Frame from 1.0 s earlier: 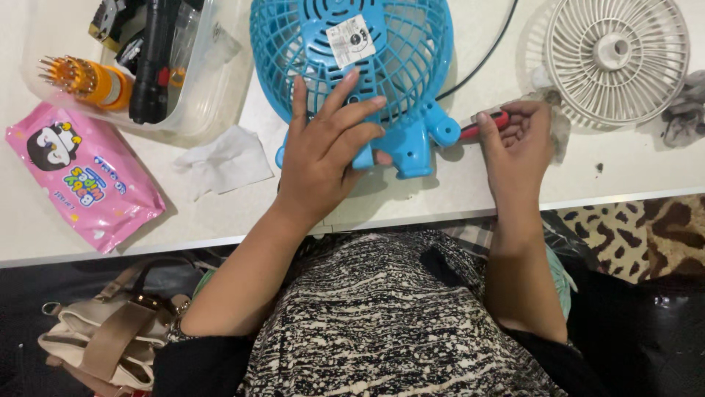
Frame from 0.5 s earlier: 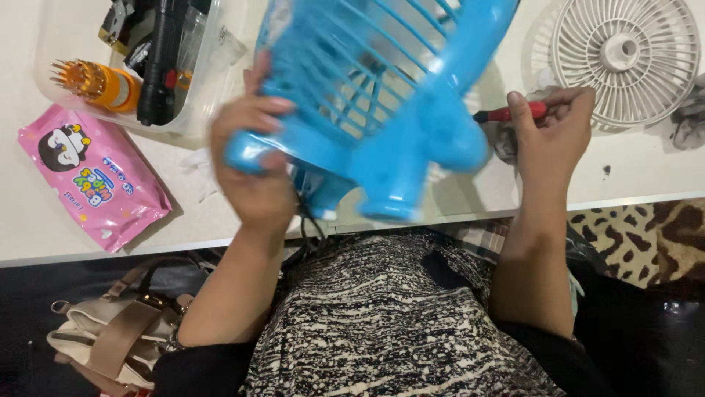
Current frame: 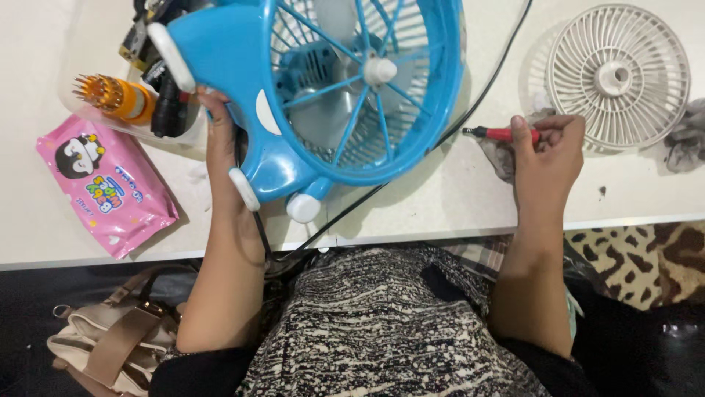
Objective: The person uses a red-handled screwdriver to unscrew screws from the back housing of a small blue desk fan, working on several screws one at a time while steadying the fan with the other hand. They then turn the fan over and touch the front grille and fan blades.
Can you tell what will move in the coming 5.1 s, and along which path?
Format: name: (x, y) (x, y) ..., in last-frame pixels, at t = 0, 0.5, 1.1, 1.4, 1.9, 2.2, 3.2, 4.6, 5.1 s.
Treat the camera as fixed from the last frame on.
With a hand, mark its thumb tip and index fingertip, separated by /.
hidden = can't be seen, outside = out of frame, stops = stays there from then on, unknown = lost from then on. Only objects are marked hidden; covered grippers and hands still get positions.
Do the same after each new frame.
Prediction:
small blue desk fan: (336, 88) (352, 75) (354, 75) (356, 75) (363, 75) (366, 75) (369, 78) (369, 75) (368, 83)
red-handled screwdriver: (503, 133) (510, 133) (519, 132) stops
left hand: (194, 96)/(230, 85) (228, 78)/(276, 78) (200, 107)/(225, 76) (266, 133)/(227, 82) (275, 139)/(242, 93) (279, 144)/(248, 98) (285, 149)/(219, 98) (337, 113)/(332, 80) (340, 122)/(335, 86)
right hand: (514, 120)/(539, 124) (435, 106)/(451, 81) (407, 109)/(422, 112) (410, 110)/(421, 109) (402, 107)/(412, 84) (404, 95)/(414, 80) (429, 110)/(435, 101) (438, 133)/(433, 116) (409, 142)/(407, 123)

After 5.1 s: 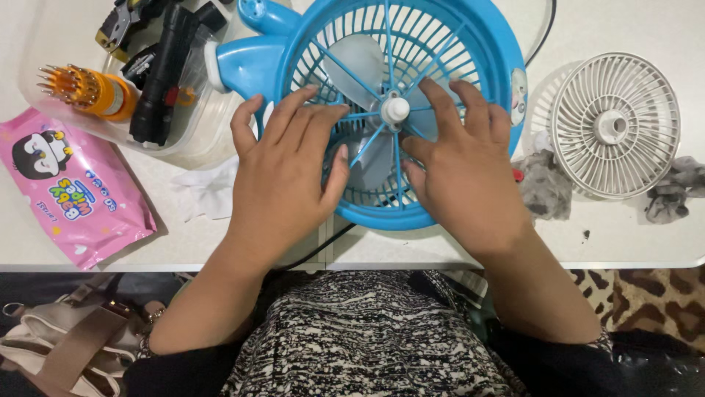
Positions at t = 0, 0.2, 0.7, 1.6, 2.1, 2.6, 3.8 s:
small blue desk fan: (374, 110) (377, 114) (376, 125) (377, 133) (386, 152) (392, 155) (398, 148)
left hand: (343, 150)/(341, 112) (340, 153)/(340, 114) (332, 162)/(335, 129) (334, 171)/(324, 135) (362, 193)/(339, 160) (368, 192)/(349, 162) (361, 178)/(350, 119)
right hand: (409, 171)/(408, 153) (420, 177)/(422, 165) (446, 164)/(460, 156) (420, 198)/(431, 187) (433, 197)/(443, 191) (444, 190)/(453, 176) (473, 173)/(474, 158)

